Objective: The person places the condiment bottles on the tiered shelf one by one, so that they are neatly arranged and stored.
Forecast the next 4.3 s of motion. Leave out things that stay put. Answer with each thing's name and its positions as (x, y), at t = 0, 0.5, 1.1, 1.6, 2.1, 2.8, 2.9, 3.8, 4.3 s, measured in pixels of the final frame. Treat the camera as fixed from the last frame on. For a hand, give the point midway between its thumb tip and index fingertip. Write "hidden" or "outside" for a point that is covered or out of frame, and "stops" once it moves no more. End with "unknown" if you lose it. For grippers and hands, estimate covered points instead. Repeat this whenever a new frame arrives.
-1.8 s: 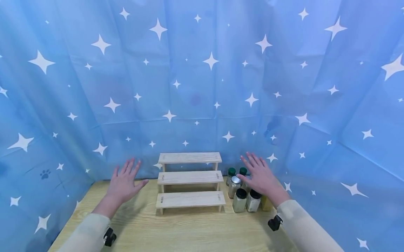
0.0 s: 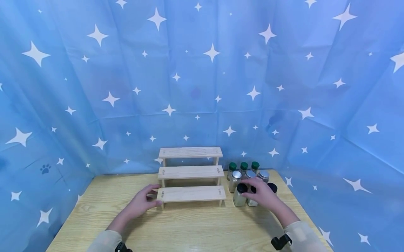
black-lidded jar of pale green spice: (239, 195) (239, 195) (238, 187) (235, 179) (221, 168) (198, 151) (194, 149) (175, 145) (173, 144)
right hand: (245, 188) (245, 188) (243, 179) (239, 170) (223, 160) (199, 142) (196, 140) (177, 136) (175, 136)

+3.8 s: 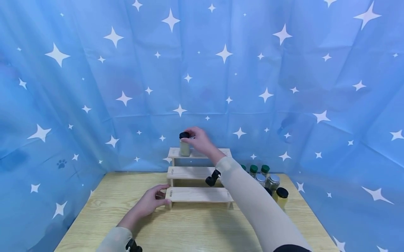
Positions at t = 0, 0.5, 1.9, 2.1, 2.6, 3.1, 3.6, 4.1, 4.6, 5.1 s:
black-lidded jar of white spice: (265, 201) (265, 201) (265, 201) (265, 201) (265, 201) (267, 200) (267, 200) (267, 194) (260, 188) (246, 174)
right hand: (187, 136) (185, 136) (245, 163) (256, 171) (271, 186) (272, 191) (271, 193) (271, 186) (262, 179) (249, 165)

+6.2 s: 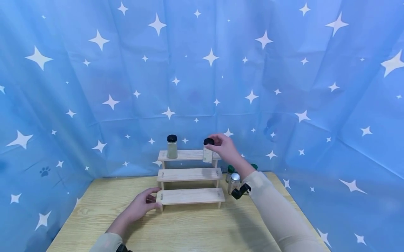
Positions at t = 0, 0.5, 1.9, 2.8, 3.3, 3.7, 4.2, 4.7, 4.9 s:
black-lidded jar of white spice: (208, 150) (199, 146) (192, 146) stops
right hand: (211, 142) (202, 139) (195, 138) (228, 161) (260, 171) (271, 178) (274, 187) stops

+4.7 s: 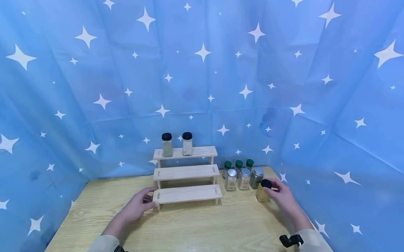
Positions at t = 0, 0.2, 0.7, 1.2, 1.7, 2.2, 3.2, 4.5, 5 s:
black-lidded jar of yellow spice: (263, 191) (263, 191) (263, 187) (257, 179) (249, 172) (238, 163) (216, 146) (205, 143) (204, 143)
right hand: (269, 184) (269, 184) (269, 178) (263, 170) (254, 163) (242, 154) (218, 137) (208, 136) (208, 137)

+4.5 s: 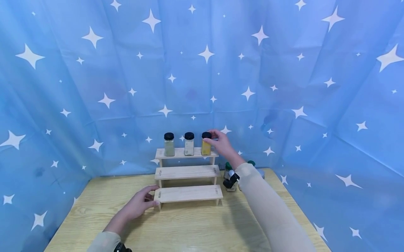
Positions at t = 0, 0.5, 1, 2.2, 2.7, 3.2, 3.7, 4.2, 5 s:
silver-lidded jar of beige spice: (230, 182) (230, 182) (230, 182) (230, 182) (231, 181) (231, 181) (232, 174) (226, 169) (207, 162)
right hand: (210, 137) (210, 137) (223, 153) (238, 170) (236, 173) (235, 176) (235, 167) (228, 161) (210, 154)

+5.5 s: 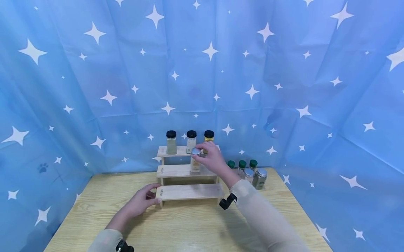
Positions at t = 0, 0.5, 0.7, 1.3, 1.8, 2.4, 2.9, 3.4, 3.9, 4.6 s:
silver-lidded jar of beige spice: (195, 160) (183, 159) (180, 160) (173, 162) stops
right hand: (198, 152) (186, 150) (181, 152) (175, 154) (173, 155) (174, 154) (200, 165) (237, 168) (252, 170) (253, 173)

